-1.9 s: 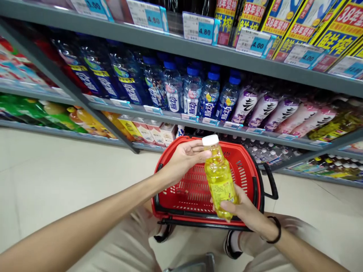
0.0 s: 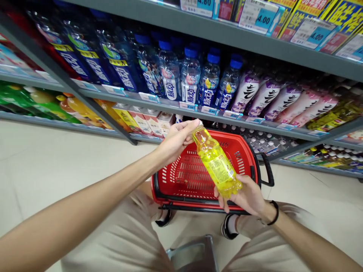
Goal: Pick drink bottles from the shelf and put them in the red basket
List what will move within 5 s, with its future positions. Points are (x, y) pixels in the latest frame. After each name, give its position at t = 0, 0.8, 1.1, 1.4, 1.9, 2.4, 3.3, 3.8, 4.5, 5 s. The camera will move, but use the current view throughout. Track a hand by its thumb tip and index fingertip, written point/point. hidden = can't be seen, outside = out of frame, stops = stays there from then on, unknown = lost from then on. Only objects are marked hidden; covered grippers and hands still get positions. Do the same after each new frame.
left hand: (202, 120)/(198, 133) (205, 122)/(195, 137) (205, 123)/(197, 136) (205, 124)/(200, 134) (206, 124)/(202, 131) stops

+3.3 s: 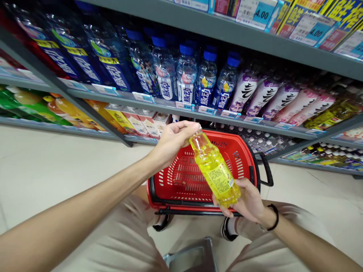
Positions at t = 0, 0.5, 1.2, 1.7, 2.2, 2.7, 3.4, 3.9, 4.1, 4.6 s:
left hand: (204, 126)/(200, 131) (204, 126)/(200, 130) (204, 126)/(200, 130) (205, 127)/(200, 132) (205, 128)/(201, 132) (204, 128)/(201, 133) (201, 126)/(198, 133) (204, 125)/(197, 136) (204, 125)/(194, 138) (201, 123)/(193, 138)
right hand: (232, 180)/(215, 197) (232, 180)/(216, 198) (232, 180)/(216, 196) (232, 180)/(217, 196) (233, 181)/(217, 199) (233, 181)/(217, 198) (230, 179)/(214, 194) (233, 178)/(217, 194) (233, 179)/(217, 195) (234, 177)/(219, 188)

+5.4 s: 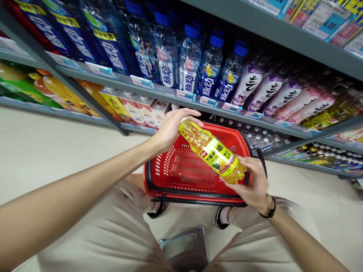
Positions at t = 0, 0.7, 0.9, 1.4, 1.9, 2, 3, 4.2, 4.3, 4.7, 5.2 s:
yellow drink bottle with white cap: (211, 150) (208, 151) (210, 151) (211, 152) (210, 152) (210, 152) (213, 151) (207, 157) (207, 158) (196, 154) (197, 150)
left hand: (194, 110)/(199, 115) (192, 115)/(197, 121) (192, 117)/(197, 124) (193, 119)/(197, 126) (195, 120)/(197, 126) (195, 120)/(197, 126) (196, 121)/(197, 126) (201, 126)/(197, 132) (206, 138)/(200, 137) (190, 149)/(190, 145) (192, 148)/(189, 144)
right hand: (225, 179)/(240, 161) (231, 177)/(234, 166) (226, 179)/(237, 162) (223, 180)/(238, 162) (226, 179)/(235, 163) (225, 178)/(235, 162) (222, 178)/(235, 160) (210, 187)/(221, 176) (212, 189)/(218, 179) (215, 192)/(219, 185) (227, 183)/(231, 180)

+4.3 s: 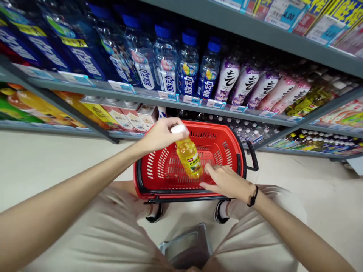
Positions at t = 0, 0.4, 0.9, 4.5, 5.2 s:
yellow drink bottle with white cap: (188, 154) (185, 153) (188, 150) (182, 149) hidden
yellow drink bottle with white cap: (312, 100) (312, 100) (312, 100) (274, 142) (207, 168)
left hand: (189, 135)/(184, 136) (180, 149)/(179, 145) (184, 148)/(181, 145) (162, 121)/(157, 123) (199, 126)/(193, 138)
right hand: (202, 185)/(208, 174) (206, 188)/(211, 180) (217, 177)/(222, 174) (307, 114)/(297, 110) (207, 153)/(193, 160)

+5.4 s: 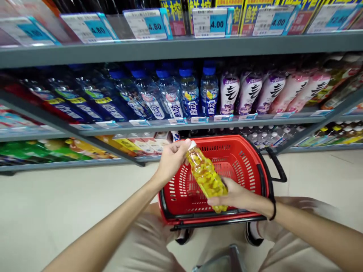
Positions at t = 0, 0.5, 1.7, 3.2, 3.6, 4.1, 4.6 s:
yellow drink bottle with white cap: (208, 178) (211, 180) (226, 194) (226, 191) (225, 190) (228, 197) (228, 198)
left hand: (192, 141)/(186, 158) (199, 147)/(196, 153) (218, 173)/(207, 161) (217, 168)/(210, 159) (217, 168)/(211, 157) (222, 178)/(210, 165) (221, 180)/(208, 166)
right hand: (208, 203)/(206, 187) (211, 199)/(206, 183) (231, 173)/(212, 212) (230, 173)/(208, 200) (229, 173)/(207, 193) (232, 178)/(214, 215) (232, 180)/(215, 216)

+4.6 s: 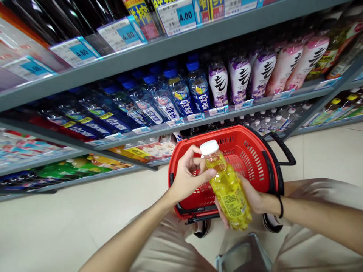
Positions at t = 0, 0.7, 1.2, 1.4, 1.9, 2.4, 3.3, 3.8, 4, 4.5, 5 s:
yellow drink bottle with white cap: (228, 187) (217, 175) (209, 173) (211, 174) (206, 167) (208, 168) (206, 168) (209, 168) (210, 168) (205, 167) (207, 168)
left hand: (216, 170)/(204, 160) (201, 146)/(198, 152) (198, 145)/(195, 149) (199, 143)/(196, 148) (188, 138)/(188, 144) (191, 142)/(190, 148) (188, 141)/(188, 147) (193, 145)/(191, 151) (194, 146)/(191, 151) (185, 141)/(187, 146) (185, 138)/(183, 146)
right hand: (231, 169)/(219, 206) (228, 174)/(211, 190) (217, 189)/(209, 181) (217, 185)/(211, 182) (219, 171)/(209, 184) (214, 187)/(211, 180) (214, 196)/(210, 175) (218, 195)/(220, 173) (218, 193)/(221, 172) (214, 194)/(215, 172) (217, 183)/(216, 181)

